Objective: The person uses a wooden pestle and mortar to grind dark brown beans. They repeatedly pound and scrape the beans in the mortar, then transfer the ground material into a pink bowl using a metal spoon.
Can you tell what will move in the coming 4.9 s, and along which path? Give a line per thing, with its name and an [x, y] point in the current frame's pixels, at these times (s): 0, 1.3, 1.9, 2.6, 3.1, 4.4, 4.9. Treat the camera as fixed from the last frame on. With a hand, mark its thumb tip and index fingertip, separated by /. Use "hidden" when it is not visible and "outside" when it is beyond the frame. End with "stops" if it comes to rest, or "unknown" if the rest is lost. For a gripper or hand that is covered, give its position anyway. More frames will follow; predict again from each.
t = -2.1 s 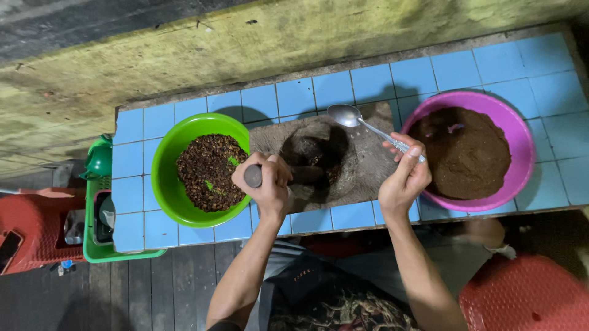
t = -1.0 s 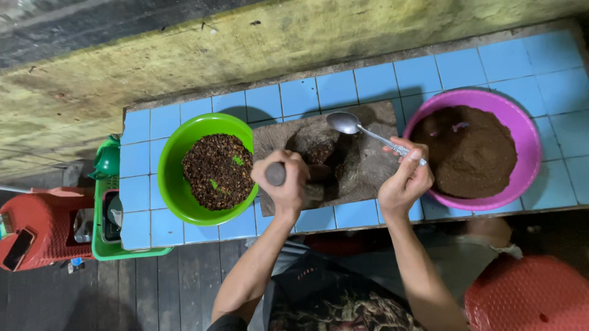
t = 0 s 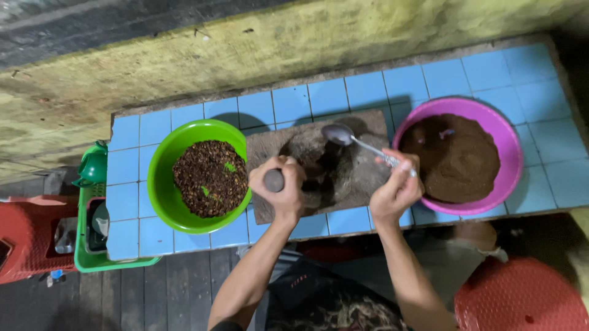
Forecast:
wooden pestle: [304, 175] [298, 169] [291, 175] [294, 171] [296, 175] [284, 174] [290, 180]
left hand: [293, 156]/[292, 183] [286, 149]/[286, 174] [278, 150]/[282, 177] [286, 147]/[285, 171] [287, 152]/[288, 176] [270, 155]/[277, 182] [285, 164]/[282, 192]

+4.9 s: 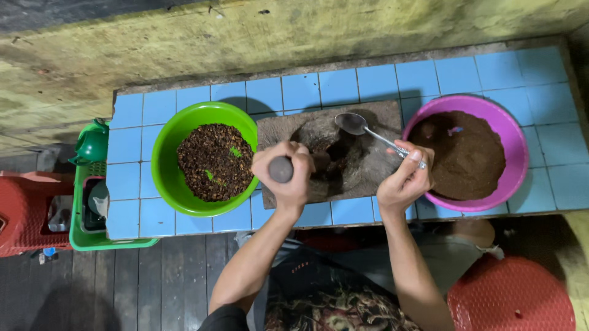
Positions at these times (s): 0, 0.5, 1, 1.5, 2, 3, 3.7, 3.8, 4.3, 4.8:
wooden pestle: [311, 162] [294, 160] [288, 155] [290, 145] [293, 148] [291, 156] [276, 170] [268, 172] stops
metal spoon: [379, 138] [381, 139] [383, 139] [381, 139] [380, 140] [378, 138] [353, 148] [347, 154] [344, 156] [335, 165]
left hand: [307, 146]/[302, 174] [317, 139]/[306, 166] [313, 134]/[309, 160] [313, 127]/[308, 152] [317, 132]/[311, 157] [312, 137]/[305, 163] [252, 159]/[258, 185] [240, 163]/[247, 187] [230, 167]/[231, 186] [231, 170]/[233, 187]
right hand: [416, 151]/[394, 144] [420, 153]/[396, 146] [421, 152]/[396, 144] [417, 153]/[395, 144] [417, 153]/[394, 144] [417, 151]/[394, 144] [358, 153]/[354, 150] [353, 162]/[352, 161] [366, 160]/[357, 163] [349, 164]/[343, 169]

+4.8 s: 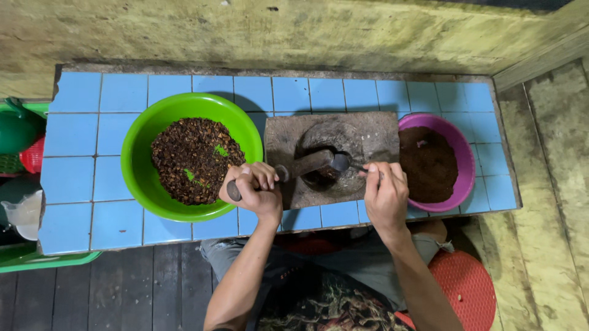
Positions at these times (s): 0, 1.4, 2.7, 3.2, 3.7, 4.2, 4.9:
metal spoon: [356, 166] [360, 168] [350, 161] [348, 165] [347, 166] [350, 161] [345, 162]
left hand: [250, 167]/[251, 186] [239, 164]/[244, 182] [223, 165]/[231, 182] [220, 165]/[230, 180] [219, 164]/[230, 179] [217, 163]/[228, 179] [214, 164]/[228, 181]
right hand: [372, 166]/[363, 171] [374, 180]/[368, 183] [356, 173]/[349, 166] [355, 175]/[346, 169] [353, 179]/[345, 174] [360, 173]/[353, 168] [357, 176]/[344, 172]

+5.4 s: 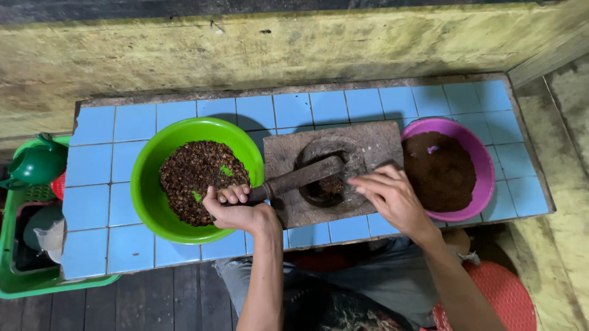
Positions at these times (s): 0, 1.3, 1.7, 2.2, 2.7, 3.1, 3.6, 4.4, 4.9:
wooden pestle: [282, 184] [283, 184] [284, 184] [284, 184] [289, 186] [328, 178] [336, 184] stops
metal spoon: [346, 178] [346, 191] [343, 190] [358, 180] [419, 155] [397, 141] [393, 143] stops
left hand: [210, 188]/[223, 205] [209, 187]/[223, 203] [209, 188]/[222, 204] [209, 189]/[222, 204] [231, 172]/[244, 196] [310, 157]/[312, 178] [322, 164]/[324, 190] [321, 158]/[320, 187] [321, 157]/[320, 184]
right hand: [360, 190]/[350, 183] [358, 198]/[355, 200] [355, 191]/[350, 191] [373, 185]/[368, 185] [454, 169]/[436, 162] [438, 153]/[413, 144] [435, 154]/[408, 147] [436, 157]/[408, 149] [435, 158]/[406, 152]

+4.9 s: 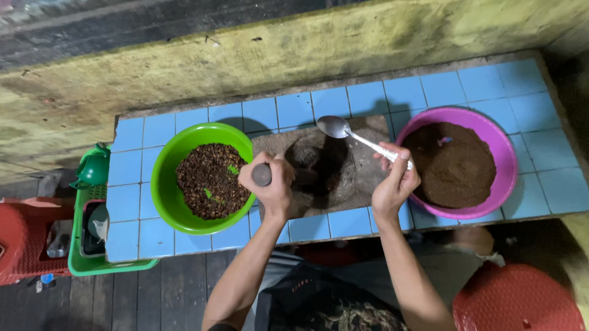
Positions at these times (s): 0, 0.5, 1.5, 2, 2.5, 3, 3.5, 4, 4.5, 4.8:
wooden pestle: [295, 176] [294, 173] [304, 175] [308, 177] [304, 174] [304, 175] [303, 174] [301, 179] [304, 172] [295, 172]
left hand: [282, 154]/[281, 180] [278, 155]/[281, 182] [292, 160]/[296, 184] [297, 157]/[300, 182] [294, 149]/[294, 173] [293, 150]/[297, 174] [293, 151]/[295, 174] [288, 154]/[292, 179] [292, 150]/[295, 173] [280, 151]/[284, 178]

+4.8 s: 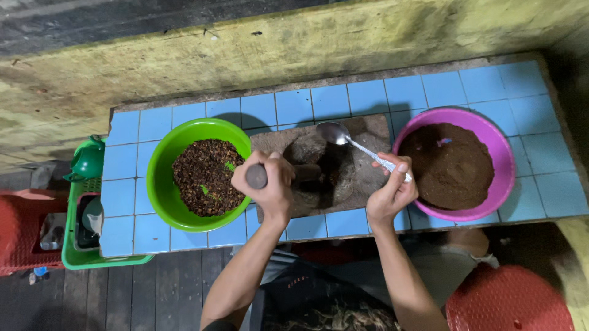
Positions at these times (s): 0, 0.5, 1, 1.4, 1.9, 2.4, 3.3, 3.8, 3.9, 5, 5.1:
wooden pestle: [295, 174] [294, 177] [295, 172] [302, 173] [304, 175] [300, 169] [286, 161] [285, 161] [291, 163] [300, 177] [301, 176]
left hand: [281, 151]/[284, 179] [280, 155]/[283, 185] [279, 146]/[285, 175] [288, 154]/[291, 181] [293, 151]/[296, 176] [287, 139]/[291, 158] [271, 126]/[274, 150] [268, 129]/[270, 155] [281, 134]/[284, 156] [290, 157]/[289, 180] [291, 156]/[292, 180]

